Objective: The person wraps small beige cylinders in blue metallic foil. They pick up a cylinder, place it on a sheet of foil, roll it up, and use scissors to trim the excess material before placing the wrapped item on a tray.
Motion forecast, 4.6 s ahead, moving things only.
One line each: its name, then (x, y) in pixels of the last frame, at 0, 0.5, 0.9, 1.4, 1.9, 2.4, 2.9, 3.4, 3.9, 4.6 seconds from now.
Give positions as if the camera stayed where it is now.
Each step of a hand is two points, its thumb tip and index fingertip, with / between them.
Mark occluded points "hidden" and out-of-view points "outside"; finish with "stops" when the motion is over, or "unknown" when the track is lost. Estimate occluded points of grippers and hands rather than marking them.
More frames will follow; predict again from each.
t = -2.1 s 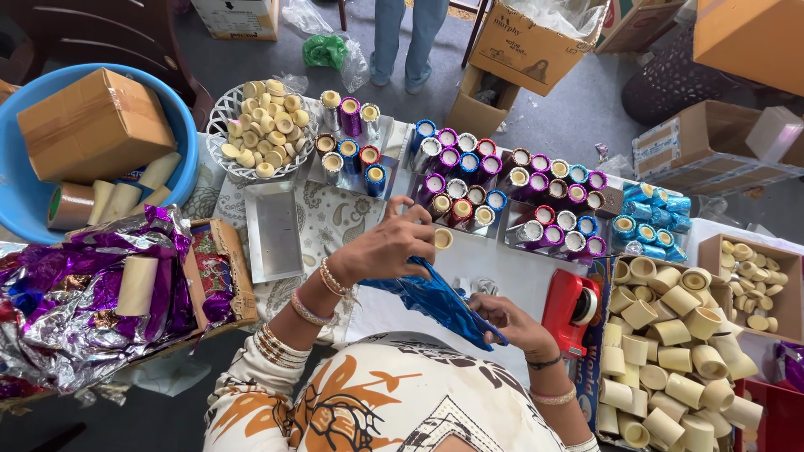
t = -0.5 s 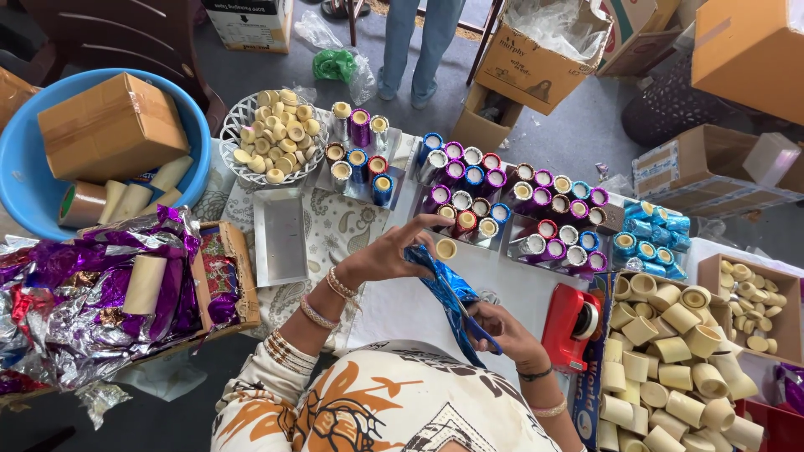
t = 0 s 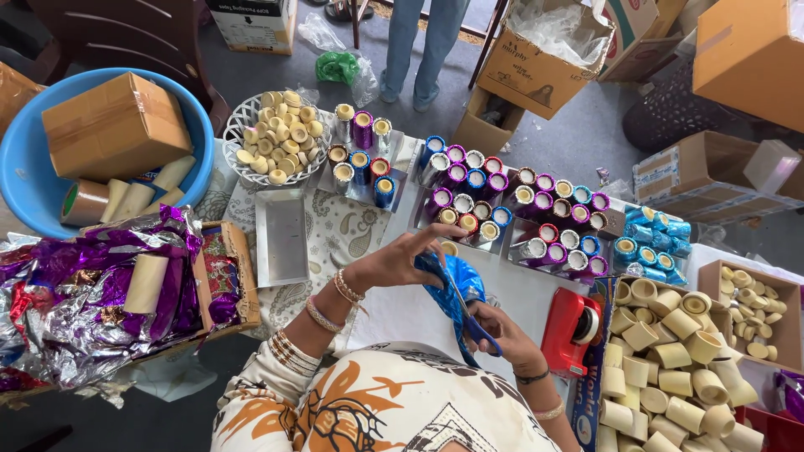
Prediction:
blue-handled scissors: (470, 321) (471, 318) (472, 318) (492, 314) (524, 314) stops
larger blue and silver foil sheet: (455, 289) (454, 294) (455, 299) (462, 299) (426, 282) (417, 281) (392, 260) (334, 229) (305, 197) (312, 229)
smaller blue and silver foil sheet: hidden hidden hidden hidden (448, 314) (448, 314) (415, 292) (379, 264) (379, 253) (419, 287)
left hand: (440, 292)/(464, 233) (445, 297)/(475, 239) (448, 300)/(479, 246) (447, 299)/(477, 247) (404, 254)/(402, 243) (392, 258)/(384, 250) (357, 249)/(350, 246) (296, 240)/(289, 235) (291, 242)/(294, 231) (343, 246)/(343, 235)
right hand: (483, 347)/(466, 326) (481, 344)/(466, 321) (485, 342)/(467, 318) (501, 337)/(484, 312) (519, 324)/(530, 313) (479, 295)/(481, 290) (441, 300)/(446, 284) (408, 298)/(397, 279) (396, 295)/(395, 271) (414, 308)/(412, 295)

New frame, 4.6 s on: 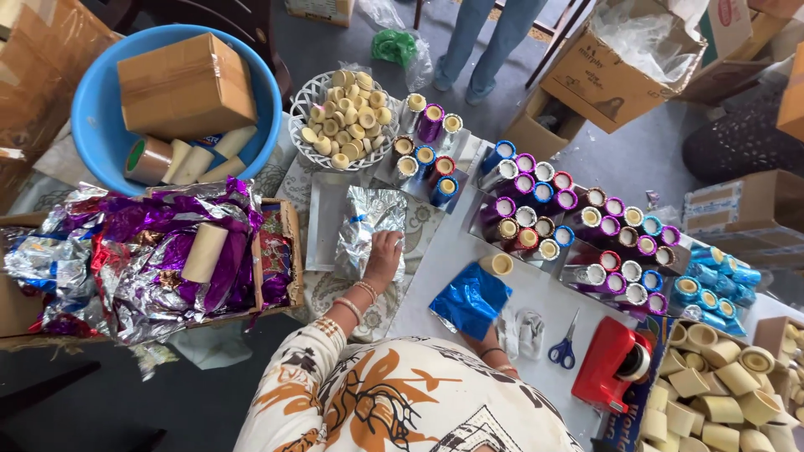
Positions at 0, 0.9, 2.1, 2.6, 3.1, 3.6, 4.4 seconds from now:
larger blue and silver foil sheet: (372, 226) (383, 239) (380, 258) (382, 265) (381, 267) (378, 257) (389, 274)
smaller blue and silver foil sheet: (470, 300) (442, 266) (451, 288) stops
left hand: (400, 247)/(401, 236) (348, 280)/(371, 263) (363, 301)/(365, 285) (357, 303)/(359, 298) (357, 313)/(361, 298) (355, 298)/(353, 285) (362, 271)/(361, 266)
right hand: (458, 318)/(457, 305) (429, 275)/(430, 259) (402, 287)/(394, 269) (409, 280)/(402, 271) (410, 281)/(403, 273) (400, 257)/(410, 258) (410, 248)/(400, 243)

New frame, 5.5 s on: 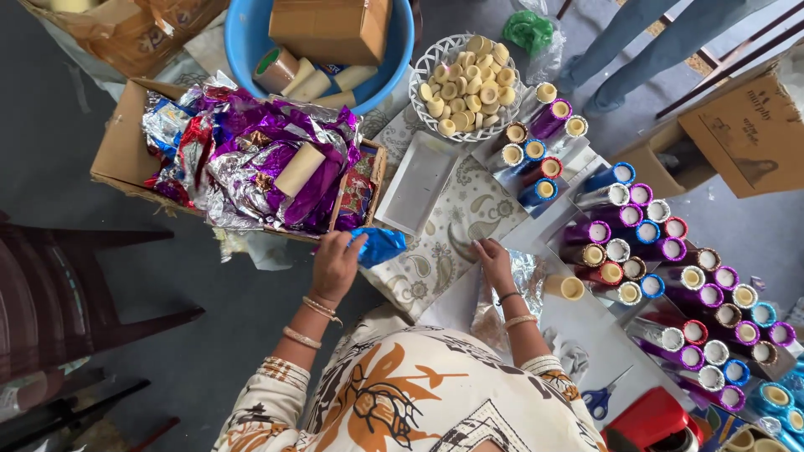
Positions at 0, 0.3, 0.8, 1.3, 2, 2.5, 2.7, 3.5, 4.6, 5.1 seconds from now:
larger blue and silver foil sheet: (379, 245) (369, 249) (357, 232) (353, 218) (358, 240) stops
smaller blue and silver foil sheet: (510, 296) (510, 296) (510, 296) (513, 298) (516, 304) (523, 318) (524, 314) (525, 316) (536, 310) (537, 315)
beige cylinder: (564, 288) (564, 288) (564, 288) (564, 288) (564, 288) (564, 288) (564, 288) (564, 288) (564, 361) (597, 399)
left hand: (356, 247)/(365, 234) (354, 241)/(357, 230) (379, 236)/(357, 231) (379, 237)/(362, 225) (501, 272)/(514, 251) (483, 288)/(504, 282) (485, 299)/(504, 274) (494, 323)/(527, 302) (508, 321)/(534, 293) (504, 321)/(534, 295)
right hand: (474, 243)/(473, 249) (475, 242)/(472, 249) (477, 241)/(471, 250) (505, 241)/(491, 248) (529, 337)/(551, 337) (575, 343)/(589, 339) (555, 341)/(584, 343) (572, 331)/(598, 325) (561, 357)/(577, 357) (591, 388)/(608, 397)

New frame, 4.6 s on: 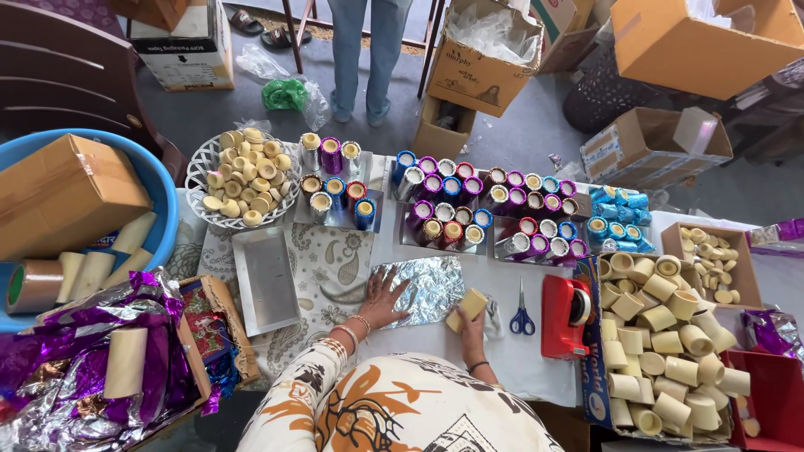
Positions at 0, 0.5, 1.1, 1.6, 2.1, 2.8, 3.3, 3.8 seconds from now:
smaller blue and silver foil sheet: (420, 290) (424, 293) (421, 291) (418, 292) (426, 295) (426, 307) (422, 308) (426, 301)
beige cylinder: (466, 309) (503, 316) (476, 304) (461, 295) (447, 297) (496, 291) stops
left hand: (408, 316)/(409, 279) (405, 318)/(409, 281) (405, 321)/(409, 281) (413, 319)/(411, 282) (390, 310)/(400, 288) (395, 315)/(398, 313) (394, 321)/(405, 312) (413, 282)/(421, 268)
right hand: (461, 308)/(472, 297) (493, 312)/(509, 307) (462, 313)/(474, 306) (449, 309)/(467, 295) (443, 315)/(456, 292) (462, 298)/(466, 280) (450, 289)/(457, 274) (446, 295)/(445, 283)

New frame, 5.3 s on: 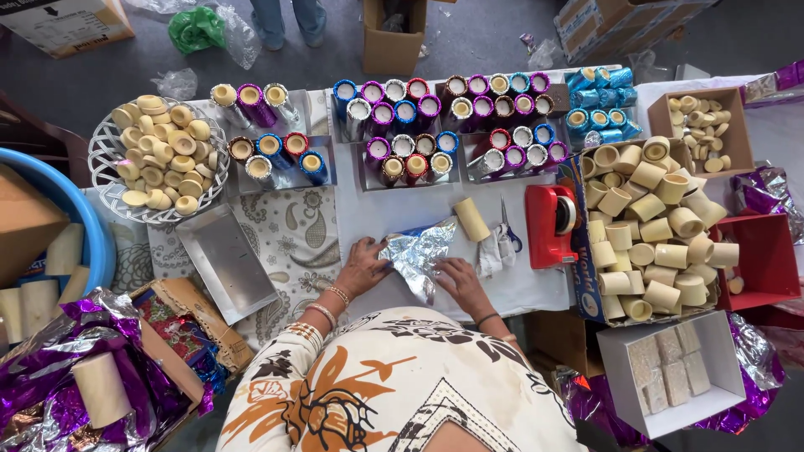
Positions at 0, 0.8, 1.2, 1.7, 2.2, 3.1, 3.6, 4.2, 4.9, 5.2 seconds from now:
smaller blue and silver foil sheet: (420, 255) (406, 232) (411, 231) (413, 234) (413, 239) (414, 238) (416, 238) (408, 239) (416, 240) (417, 228)
beige cylinder: (471, 220) (471, 220) (471, 220) (471, 220) (471, 220) (471, 220) (471, 220) (471, 220) (453, 220) (413, 259)
left hand: (390, 276)/(390, 268) (377, 266)/(383, 259) (380, 271)/(382, 264) (385, 265)/(383, 254) (384, 261)/(376, 260) (400, 288)/(409, 264) stops
right hand: (437, 281)/(436, 269) (437, 258)/(425, 244) (439, 267)/(433, 259) (434, 268)/(435, 261) (431, 254)/(441, 260) (432, 253)/(441, 255) (420, 279)/(413, 266) (420, 230)/(413, 213) (453, 235)/(463, 208) (421, 272)/(412, 245)

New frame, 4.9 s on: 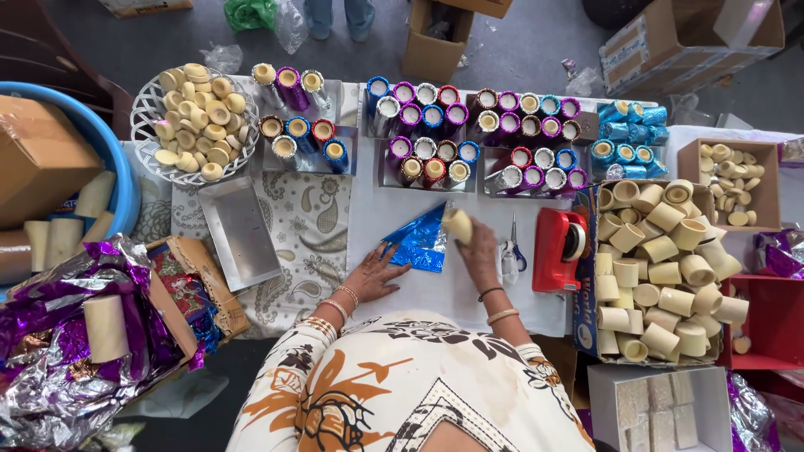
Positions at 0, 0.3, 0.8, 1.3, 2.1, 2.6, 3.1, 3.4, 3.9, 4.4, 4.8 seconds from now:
smaller blue and silver foil sheet: (420, 241) (423, 229) (419, 231) (421, 229) (426, 220) (424, 221) (421, 225) (416, 217) stops
beige cylinder: (457, 226) (411, 257) (413, 238) (412, 236) (412, 234) (411, 231) (414, 234) (411, 229) (411, 228) (415, 227) (423, 228)
left hand: (397, 288)/(411, 265) (397, 287)/(410, 264) (397, 291)/(410, 267) (390, 262)/(399, 252) (402, 242)/(395, 237) (402, 233)/(393, 228) (419, 219)/(413, 220) (384, 206)/(388, 203) (404, 231)/(399, 228) (409, 236)/(411, 236) (413, 239)/(413, 233)
right hand: (456, 241)/(470, 216) (418, 272)/(413, 244) (419, 250)/(412, 222) (415, 247)/(418, 234) (420, 247)/(418, 235) (421, 239)/(420, 233) (420, 243)/(417, 234) (419, 241)/(416, 232) (420, 239)/(420, 225) (421, 233)/(419, 222) (436, 238)/(432, 225)

